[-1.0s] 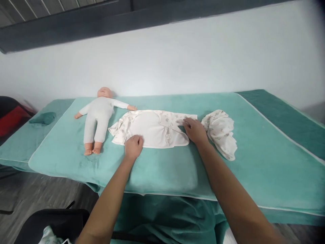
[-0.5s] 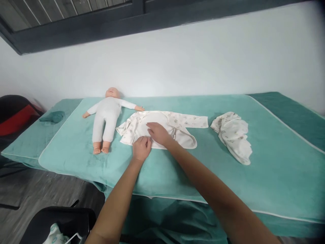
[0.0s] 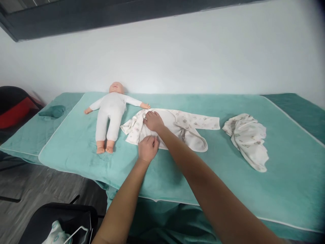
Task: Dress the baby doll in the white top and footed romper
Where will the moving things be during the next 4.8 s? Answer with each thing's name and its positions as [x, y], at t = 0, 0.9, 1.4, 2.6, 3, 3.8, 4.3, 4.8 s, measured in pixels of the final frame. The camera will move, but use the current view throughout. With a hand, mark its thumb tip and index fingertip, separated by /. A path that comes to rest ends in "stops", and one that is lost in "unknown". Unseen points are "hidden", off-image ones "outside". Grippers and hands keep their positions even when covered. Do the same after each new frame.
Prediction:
left hand: [155, 138]/[155, 144] [159, 141]/[157, 147] [158, 139]/[157, 145] [156, 138]/[154, 143] [155, 138]/[154, 143] [156, 138]/[154, 143] [135, 136]/[132, 125] [105, 115]/[106, 112]
right hand: [144, 119]/[145, 116] [165, 118]/[166, 112] [165, 117]/[165, 111] [184, 153]/[181, 151] [185, 152]/[184, 150] [189, 153]/[185, 152] [162, 140]/[161, 134] [117, 99]/[124, 96]

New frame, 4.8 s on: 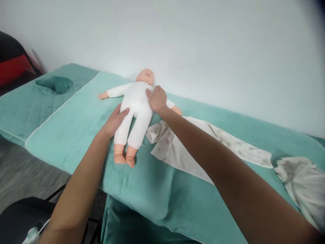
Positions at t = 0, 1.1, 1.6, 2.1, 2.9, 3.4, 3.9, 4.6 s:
baby doll: [137, 102] [217, 139] [218, 143] [218, 143] [209, 149] [209, 149] [214, 150] [218, 149]
white patterned baby top: [185, 153] [185, 153] [242, 162] [259, 176] [183, 153] [184, 146] [178, 144] [182, 142]
left hand: [129, 107]/[128, 102] [207, 148]/[201, 128] [197, 139]/[190, 130] [194, 140]/[192, 134] [193, 140]/[192, 134] [176, 132]/[180, 127] [165, 115]/[166, 115] [186, 126]/[183, 123]
right hand: [146, 89]/[152, 87] [226, 105]/[217, 118] [243, 167]/[243, 162] [283, 174]/[276, 175] [188, 121]/[186, 112] [186, 116]/[188, 115] [193, 120]/[193, 119] [223, 123]/[219, 115]

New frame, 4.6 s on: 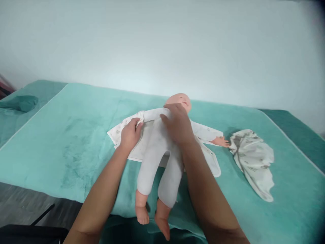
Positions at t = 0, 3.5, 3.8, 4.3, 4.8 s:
baby doll: [164, 139] hidden [188, 146] stops
white patterned baby top: [142, 139] [190, 159] [195, 156] [195, 156] [194, 151]
left hand: [142, 124]/[142, 121] [158, 175]/[160, 171] [163, 143]/[155, 132] [152, 140]/[153, 139] [183, 128]/[184, 129]

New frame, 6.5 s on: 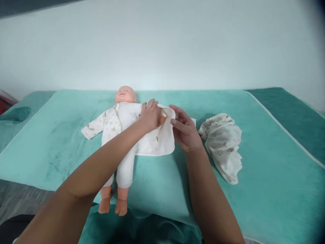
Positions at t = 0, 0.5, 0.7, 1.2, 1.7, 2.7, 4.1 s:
baby doll: [124, 122] [115, 131] stops
white patterned baby top: [152, 139] [133, 121] [132, 122] [128, 123] [131, 123] [126, 125] [124, 116]
left hand: [161, 117]/[161, 110] [127, 108]/[133, 109] [121, 110]/[120, 105] [129, 105]/[127, 104] [124, 101]/[127, 99] [94, 120]/[93, 112] [108, 123]/[111, 121]
right hand: [170, 119]/[170, 107] [143, 150]/[135, 133] [139, 142]/[137, 133] [135, 146]/[137, 148] [126, 156]/[120, 153] [148, 132]/[148, 125] [142, 134]/[145, 125]

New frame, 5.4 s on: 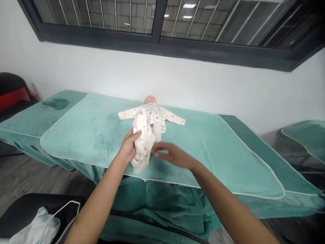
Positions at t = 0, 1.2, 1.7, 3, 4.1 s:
white footed romper: [142, 141] [149, 147] [152, 163] [147, 161] [152, 143]
left hand: [142, 131]/[142, 126] [169, 134]/[162, 116] [169, 138]/[161, 146] unknown
right hand: [155, 152]/[151, 148] [180, 134]/[178, 135] [172, 152]/[176, 155] [164, 141]/[164, 146] [172, 132]/[169, 128]

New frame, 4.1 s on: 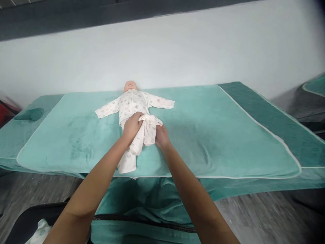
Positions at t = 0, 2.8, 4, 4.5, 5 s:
white footed romper: [142, 136] [146, 142] [146, 143] [147, 143] [142, 139]
left hand: [142, 120]/[145, 116] [146, 139]/[140, 125] [142, 145]/[142, 132] [141, 143]/[140, 133] [137, 132]/[139, 123]
right hand: [154, 123]/[151, 119] [154, 129]/[150, 128] [153, 137]/[151, 132] [151, 134]/[150, 132] [150, 130]/[147, 127]

